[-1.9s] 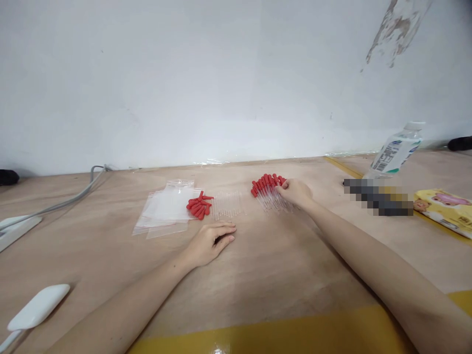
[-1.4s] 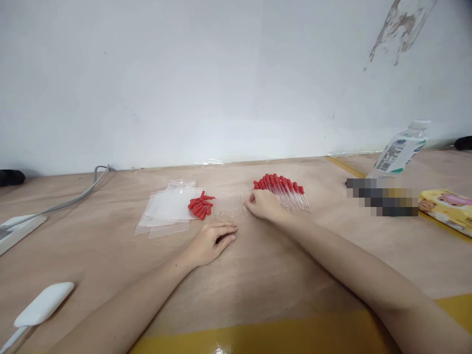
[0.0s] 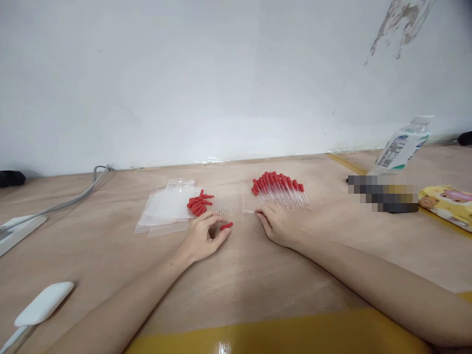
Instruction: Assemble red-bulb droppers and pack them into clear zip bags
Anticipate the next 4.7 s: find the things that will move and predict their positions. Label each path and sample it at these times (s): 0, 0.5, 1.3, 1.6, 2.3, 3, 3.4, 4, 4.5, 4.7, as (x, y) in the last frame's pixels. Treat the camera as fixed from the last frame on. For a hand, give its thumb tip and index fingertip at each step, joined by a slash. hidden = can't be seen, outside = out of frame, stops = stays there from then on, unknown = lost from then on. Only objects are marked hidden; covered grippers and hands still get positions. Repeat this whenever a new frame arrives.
clear dropper tube: (252, 211) (241, 221) (244, 227) (242, 225) (241, 227) (263, 201) hidden hidden hidden hidden
red rubber bulb: (226, 226) (226, 221) (231, 229) (229, 226) (229, 229) (255, 191) hidden hidden hidden hidden
clear dropper tube: hidden (249, 200) (249, 200) (249, 200) (249, 200) (249, 200) (249, 200) (246, 210) stops
red rubber bulb: hidden hidden hidden hidden hidden hidden (201, 194) (201, 194) (196, 180) (214, 203)
left hand: (228, 229)/(229, 223) (230, 222)/(231, 222) (234, 230)/(236, 232) (234, 230)/(235, 228) (235, 231)/(236, 229) (228, 228)/(231, 225) (216, 216)/(214, 216) (197, 194)/(193, 193) (199, 183)/(195, 185) (217, 206)/(215, 206)
right hand: (260, 215)/(255, 215) (251, 224)/(246, 224) (250, 226)/(245, 231) (252, 227)/(246, 226) (246, 228)/(245, 230) (264, 189)/(267, 198) (251, 194)/(256, 197) (255, 213)/(256, 210) stops

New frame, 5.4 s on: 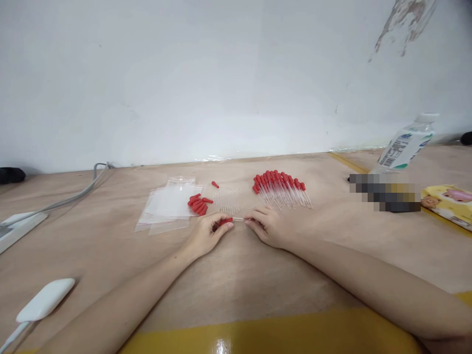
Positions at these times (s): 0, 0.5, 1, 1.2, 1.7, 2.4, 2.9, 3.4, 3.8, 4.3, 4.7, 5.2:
clear dropper tube: (241, 219) (241, 225) (242, 221) (242, 224) (240, 224) (254, 194) hidden hidden hidden hidden hidden hidden
red rubber bulb: (226, 220) (230, 228) (227, 223) (228, 225) (227, 225) (249, 184) stops
clear dropper tube: hidden hidden hidden hidden hidden (239, 201) (239, 202) (239, 202) (242, 204) (244, 209) (241, 213) (239, 216)
red rubber bulb: (215, 184) (215, 184) (215, 184) (215, 184) (215, 184) (215, 184) (215, 184) (215, 184) (215, 184) (215, 182) (222, 217) (225, 215)
left hand: (232, 223)/(233, 222) (234, 228)/(237, 231) (234, 227)/(234, 222) (233, 228)/(235, 226) (232, 229)/(234, 225) (230, 226)/(231, 224) (229, 226)/(232, 225) (228, 223)/(230, 218) (209, 188)/(212, 186) (213, 186)/(215, 185) (226, 222)/(227, 216) (229, 218)/(230, 217)
right hand: (248, 222)/(244, 221) (246, 223)/(242, 227) (250, 222)/(248, 221) (249, 222)/(248, 226) (243, 223)/(246, 228) (255, 192)/(259, 198) (241, 194)/(245, 195) (243, 197)/(245, 197) (251, 208)/(247, 207) (254, 212)/(252, 214) (251, 216)/(244, 214) (249, 221)/(240, 219)

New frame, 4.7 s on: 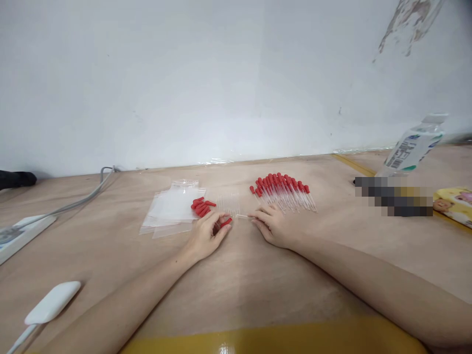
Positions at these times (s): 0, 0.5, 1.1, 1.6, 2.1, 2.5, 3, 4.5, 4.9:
clear dropper tube: (244, 216) (242, 220) (242, 225) (243, 224) (242, 227) (246, 227) (262, 201) hidden hidden
red rubber bulb: (225, 222) (228, 220) (231, 226) (230, 226) (229, 228) (233, 226) (256, 191) hidden hidden
clear dropper tube: hidden hidden hidden hidden hidden hidden (240, 205) (253, 202) (252, 211)
red rubber bulb: hidden hidden hidden hidden (211, 203) (211, 203) (211, 203) (212, 204) (215, 193)
left hand: (229, 226)/(230, 219) (232, 222)/(234, 220) (236, 229)/(237, 228) (236, 230)/(236, 228) (236, 231)/(238, 228) (234, 229)/(236, 220) (239, 243)/(248, 232) (211, 202)/(213, 204) (215, 196)/(216, 197)
right hand: (255, 220)/(248, 218) (252, 225)/(244, 222) (255, 224)/(246, 225) (252, 224)/(247, 225) (246, 227)/(245, 231) (254, 224)/(253, 230) (259, 192)/(264, 198) (260, 208)/(256, 208) (261, 215)/(258, 214)

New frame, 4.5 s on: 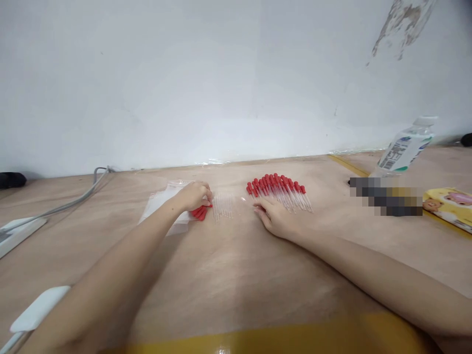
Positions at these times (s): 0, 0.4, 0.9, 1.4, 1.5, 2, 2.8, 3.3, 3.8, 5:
clear dropper tube: (249, 203) (249, 212) (244, 219) (243, 225) (243, 227) (245, 224) (243, 225) (258, 202) hidden hidden
red rubber bulb: (209, 205) (212, 194) (229, 220) (231, 225) (231, 228) (230, 227) (230, 226) (250, 190) hidden hidden
clear dropper tube: hidden hidden hidden hidden hidden hidden hidden (237, 206) (238, 204) (249, 210)
left hand: (208, 203)/(210, 205) (211, 197)/(213, 198) (232, 223)/(234, 221) (233, 226)/(236, 227) (234, 229)/(237, 230) (235, 230)/(237, 227) (233, 229)/(234, 221) (241, 257)/(250, 232) (240, 256)/(249, 232) (204, 202)/(202, 205)
right hand: (257, 209)/(253, 209) (258, 216)/(254, 215) (255, 223)/(247, 221) (250, 226)/(244, 227) (250, 227)/(245, 229) (253, 225)/(250, 224) (251, 224)/(252, 228) (258, 190)/(263, 196) (241, 198)/(247, 201) (260, 214)/(255, 214)

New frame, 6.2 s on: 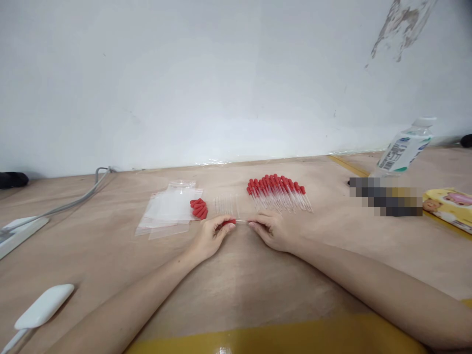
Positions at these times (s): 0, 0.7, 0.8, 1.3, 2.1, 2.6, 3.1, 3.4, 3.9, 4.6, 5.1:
clear dropper tube: (243, 221) (242, 224) (243, 222) (242, 227) (266, 200) hidden hidden hidden hidden hidden hidden
red rubber bulb: (230, 222) (229, 225) (229, 224) (229, 228) (258, 190) (251, 190) hidden hidden hidden hidden hidden
clear dropper tube: hidden hidden hidden hidden (237, 205) (237, 205) (245, 206) (255, 212) (254, 213) (248, 219) (247, 222)
red rubber bulb: hidden hidden hidden hidden hidden hidden hidden (196, 201) (194, 195) (235, 226) (233, 223)
left hand: (233, 224)/(236, 222) (234, 228)/(237, 224) (235, 228)/(236, 221) (236, 232)/(238, 228) (236, 232)/(240, 225) (240, 238)/(247, 230) (217, 212)/(218, 212) (193, 201)/(189, 204) (190, 197)/(187, 195) (238, 227)/(240, 225) (237, 226)/(239, 223)
right hand: (251, 224)/(244, 224) (251, 225)/(246, 226) (251, 225)/(246, 223) (250, 227)/(246, 229) (266, 197)/(268, 204) (250, 188)/(259, 194) (248, 208)/(251, 210) (262, 215)/(264, 216) (262, 215)/(264, 216) (257, 221)/(252, 220) (253, 226)/(249, 227)

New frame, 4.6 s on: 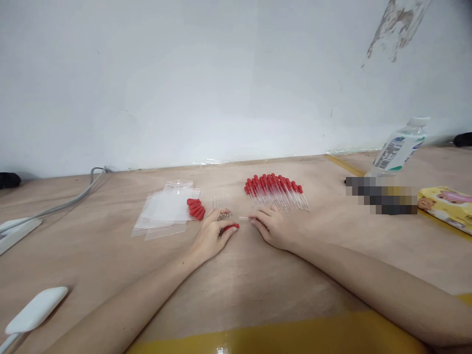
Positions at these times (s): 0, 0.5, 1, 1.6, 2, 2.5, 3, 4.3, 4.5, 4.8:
clear dropper tube: (246, 218) (244, 222) (243, 226) (244, 228) (243, 230) (265, 199) hidden hidden hidden hidden
red rubber bulb: (232, 226) (231, 223) (231, 227) (230, 231) (230, 231) (257, 189) (250, 189) hidden hidden hidden
clear dropper tube: hidden hidden hidden hidden hidden hidden (229, 206) (252, 208) (250, 213) (250, 214)
red rubber bulb: hidden hidden hidden hidden hidden hidden hidden (224, 213) (226, 218) (232, 228)
red rubber bulb: hidden hidden hidden hidden hidden hidden hidden (248, 215) (277, 241) (277, 241)
left hand: (235, 227)/(238, 225) (234, 225)/(237, 223) (236, 229)/(238, 230) (237, 234)/(239, 231) (236, 234)/(240, 230) (238, 241)/(241, 221) (242, 264)/(253, 236) (220, 215)/(226, 211) (222, 219)/(227, 217) (228, 228)/(235, 228)
right hand: (254, 220)/(249, 219) (250, 226)/(246, 226) (250, 228)/(244, 228) (251, 228)/(248, 230) (245, 229)/(248, 233) (267, 198)/(268, 205) (249, 188)/(256, 193) (261, 214)/(254, 210) (259, 216)/(252, 214) (257, 217)/(252, 216)

